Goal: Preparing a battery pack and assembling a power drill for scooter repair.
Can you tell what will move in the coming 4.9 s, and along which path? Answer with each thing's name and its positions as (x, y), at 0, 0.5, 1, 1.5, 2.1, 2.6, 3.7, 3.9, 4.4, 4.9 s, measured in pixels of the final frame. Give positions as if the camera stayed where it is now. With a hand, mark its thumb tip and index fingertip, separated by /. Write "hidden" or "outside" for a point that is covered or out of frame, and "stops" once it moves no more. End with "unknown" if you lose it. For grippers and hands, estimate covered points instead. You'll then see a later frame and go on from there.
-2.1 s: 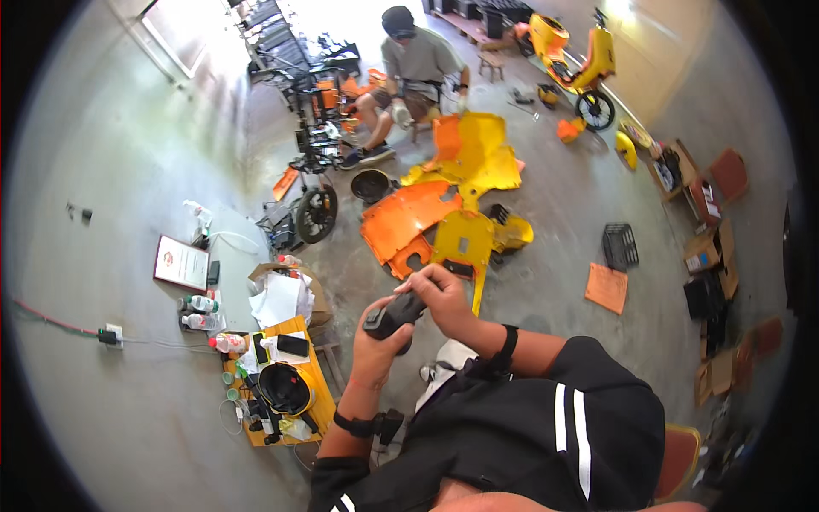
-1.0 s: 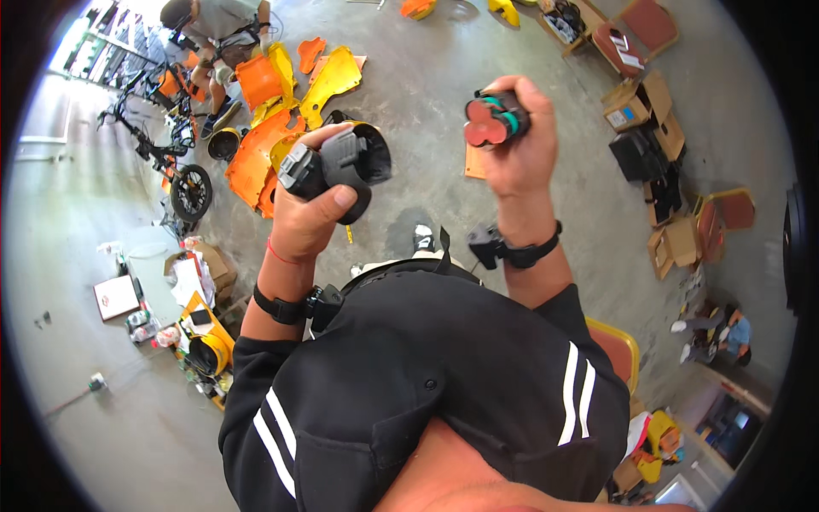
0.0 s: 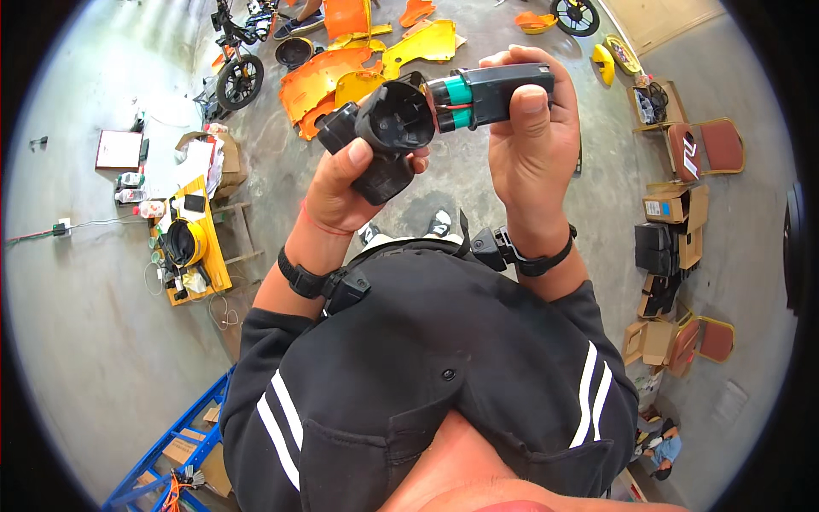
black battery pack: (358, 156) (354, 171) (311, 148) (318, 142) (348, 135) (359, 123) (372, 131) (369, 136) (381, 139) (382, 140)
open battery pack with teal cells: (493, 96) (455, 106) (434, 103) (452, 96) (466, 97) (469, 90) (426, 68) (424, 66) (430, 63) (447, 57)
black battery end cap: (397, 118) (365, 124) (359, 138) (367, 124) (400, 121) (412, 107) (389, 97) (390, 103) (397, 104) (401, 101)
left hand: (353, 147)/(404, 102) (303, 146)/(388, 96) (334, 176)/(359, 102) (346, 159)/(353, 91) (409, 158)/(382, 92) (423, 141)/(392, 78) (365, 97)/(394, 90) (357, 100)/(395, 92) (362, 95)/(401, 90) (357, 95)/(402, 88)
right hand: (537, 96)/(515, 48) (505, 71)/(440, 55) (473, 89)/(445, 49) (471, 96)/(470, 49) (476, 98)/(477, 61) (462, 100)/(476, 57) (408, 92)/(416, 56) (405, 85)/(411, 62) (424, 62)/(425, 57) (447, 57)/(446, 43)

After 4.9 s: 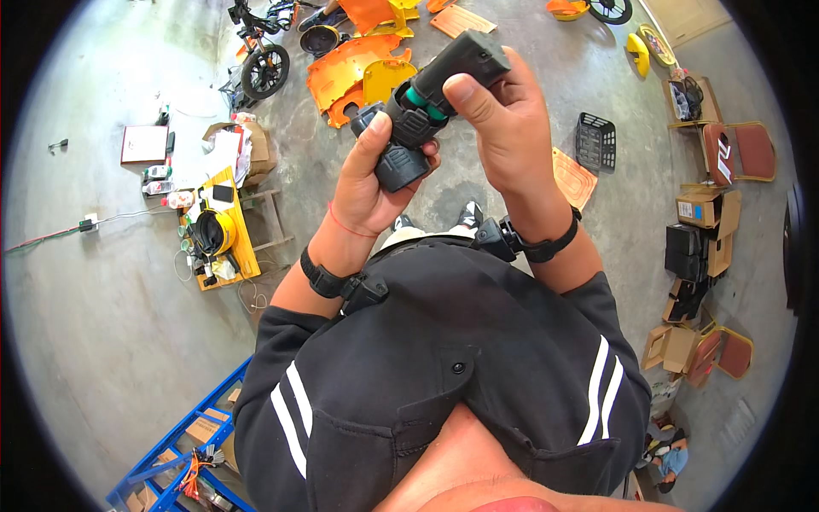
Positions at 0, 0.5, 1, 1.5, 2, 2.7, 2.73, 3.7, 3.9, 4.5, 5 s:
black battery pack: (394, 160) (403, 160) (384, 157) (282, 188) (227, 202) (222, 241) (218, 240) (215, 235) (213, 227) (222, 233) (260, 300)
open battery pack with teal cells: (457, 76) (447, 83) (409, 100) (263, 141) (246, 135) (344, 155) (329, 157) (192, 204) (193, 203) (205, 186) (220, 177)
black battery end cap: (413, 116) (398, 128) (279, 169) (187, 186) (167, 196) (185, 232) (181, 232) (159, 226) (157, 225) (178, 204) (189, 197)
left hand: (365, 114)/(415, 101) (379, 115)/(416, 99) (378, 129)/(399, 115) (271, 168)/(290, 155) (221, 189)/(234, 181) (216, 231)/(221, 227) (214, 231)/(220, 226) (213, 224)/(219, 216) (212, 217)/(218, 210) (216, 225)/(224, 222) (255, 293)/(263, 294)
right hand: (455, 79)/(457, 55) (457, 90)/(451, 63) (430, 95)/(421, 79) (289, 137)/(289, 125) (274, 110)/(269, 122) (352, 145)/(358, 151) (336, 149)/(343, 151) (218, 212)/(201, 198) (217, 210)/(202, 196) (218, 190)/(217, 180) (229, 172)/(229, 171)

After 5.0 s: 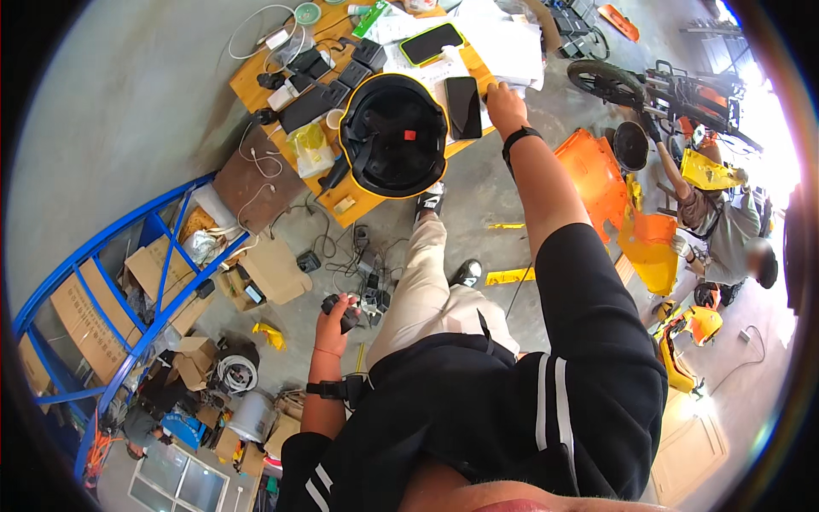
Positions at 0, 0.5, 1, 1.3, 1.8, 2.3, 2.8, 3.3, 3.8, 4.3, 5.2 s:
black battery pack: (340, 311) (358, 289) (379, 258) (558, 306) (557, 421) (591, 435) (643, 418) (674, 410) (696, 382) (721, 331) (733, 312)
black battery end cap: (508, 137) (492, 98) (516, 108) hidden hidden hidden hidden hidden hidden hidden hidden
left hand: (343, 297)/(344, 296) (362, 274)/(365, 274) (396, 255)/(395, 247) (548, 332)/(569, 304) (565, 424)/(568, 414) (594, 438)/(594, 432) (643, 420)/(646, 414) (670, 411)/(683, 406) (691, 385)/(700, 380) (723, 333)/(725, 325) (736, 313)/(734, 311)
right hand: (495, 96)/(495, 92) (494, 111)/(508, 81) (498, 267)/(509, 276) (534, 331)/(532, 329) (444, 412)/(440, 408) (426, 409)/(423, 409) (497, 430)/(496, 430) (528, 424)/(526, 423) (689, 389)/(691, 385) (598, 403)/(595, 402) (679, 348)/(677, 345)

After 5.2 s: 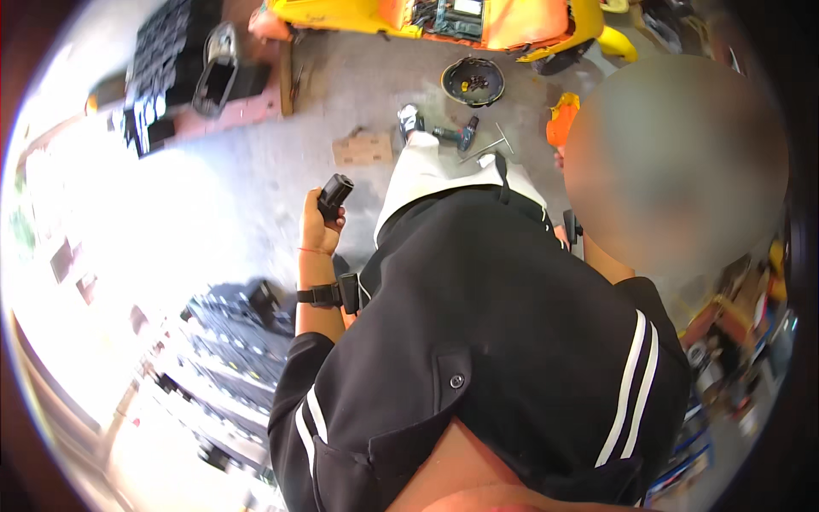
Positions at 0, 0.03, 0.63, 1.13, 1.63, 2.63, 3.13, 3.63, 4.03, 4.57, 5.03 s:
black battery pack: (334, 195) (331, 183) (309, 63) (461, 138) (462, 100) (465, 104) (469, 115) (472, 127) (480, 126) (475, 124) (477, 113)
blue cordless drill: (461, 133) (461, 133) (461, 133) (461, 133) (458, 136) (522, 148) (511, 166) (516, 155) (528, 171) stops
left hand: (319, 194)/(331, 195) (315, 173)/(327, 176) (309, 37)/(317, 48) (464, 126)/(466, 142) (466, 85)/(467, 96) (458, 117)/(471, 97) unknown
right hand: (558, 146)/(555, 150) (561, 152)/(557, 158) (511, 190)/(507, 189) (472, 171)/(465, 165) (447, 125)/(443, 143) (517, 141)/(517, 136) (500, 158)/(500, 139) (509, 153)/(504, 137) (519, 165)/(521, 150) (515, 168)/(522, 156) (511, 163)/(522, 153)

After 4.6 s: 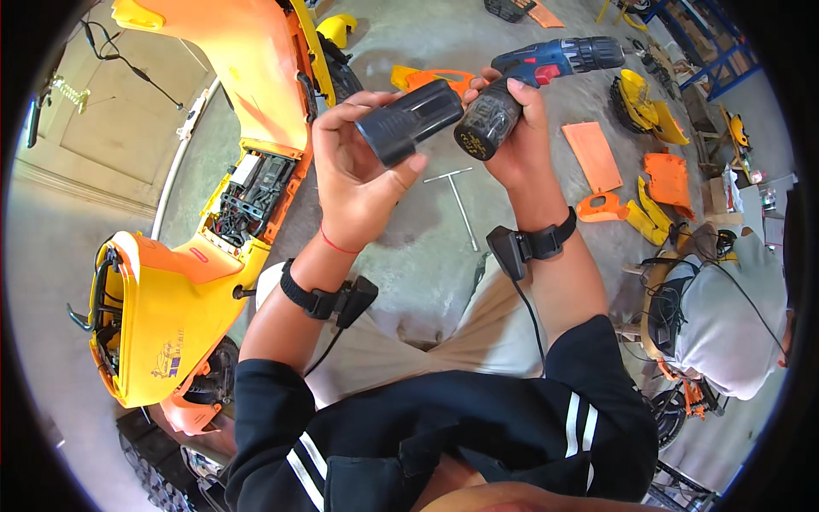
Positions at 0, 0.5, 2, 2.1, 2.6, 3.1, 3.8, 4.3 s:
black battery pack: (409, 122) (386, 122) (361, 123) (362, 122) (368, 120) (368, 122) (422, 156) (409, 166)
blue cordless drill: (527, 77) (529, 75) (507, 73) (501, 72) (480, 85) (511, 86) (483, 104) (462, 121)
left hand: (424, 163)/(369, 112) (359, 141)/(372, 101) (344, 123)/(390, 131) (344, 124)/(390, 131) (349, 122)/(393, 132) (341, 122)/(392, 134) (376, 146)/(451, 164) (357, 130)/(438, 149)
right hand: (517, 82)/(490, 73) (506, 85)/(483, 74) (514, 67)/(484, 84) (504, 68)/(473, 88) (507, 75)/(455, 93) (543, 77)/(488, 73) (493, 86)/(463, 95) (468, 97)/(438, 105)

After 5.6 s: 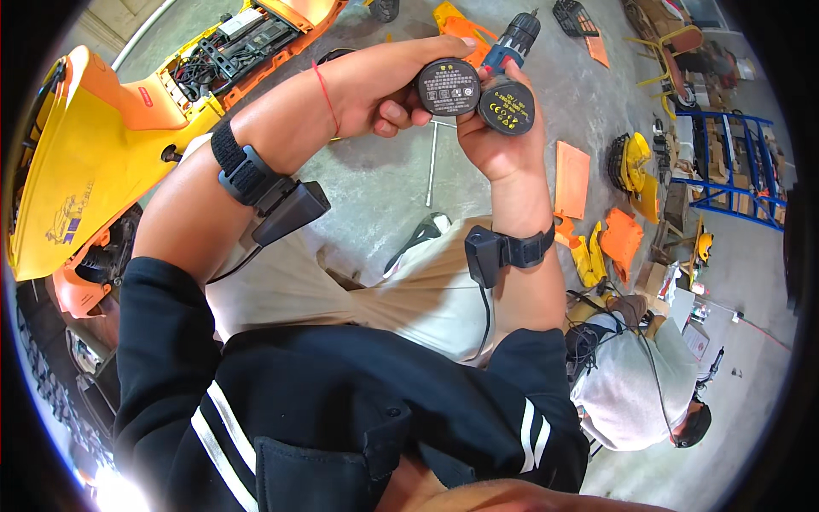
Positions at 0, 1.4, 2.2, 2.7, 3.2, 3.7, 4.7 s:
black battery pack: (449, 87) (444, 92) (466, 78) (460, 90) (444, 131) (429, 134) (417, 117)
blue cordless drill: (508, 74) (504, 79) (526, 73) (601, 93) (607, 101) (557, 78) (526, 78)
left hand: (479, 42)/(454, 97) (469, 52)/(447, 100) (466, 64)/(486, 75) (445, 116)/(481, 71) (429, 151)/(455, 117) (421, 151)/(440, 120) (415, 129)/(434, 108)
right hand: (519, 65)/(497, 69) (512, 68)/(500, 73) (541, 64)/(511, 58) (610, 85)/(584, 70) (584, 117)/(574, 64) (535, 79)/(532, 53) (537, 59)/(520, 56)

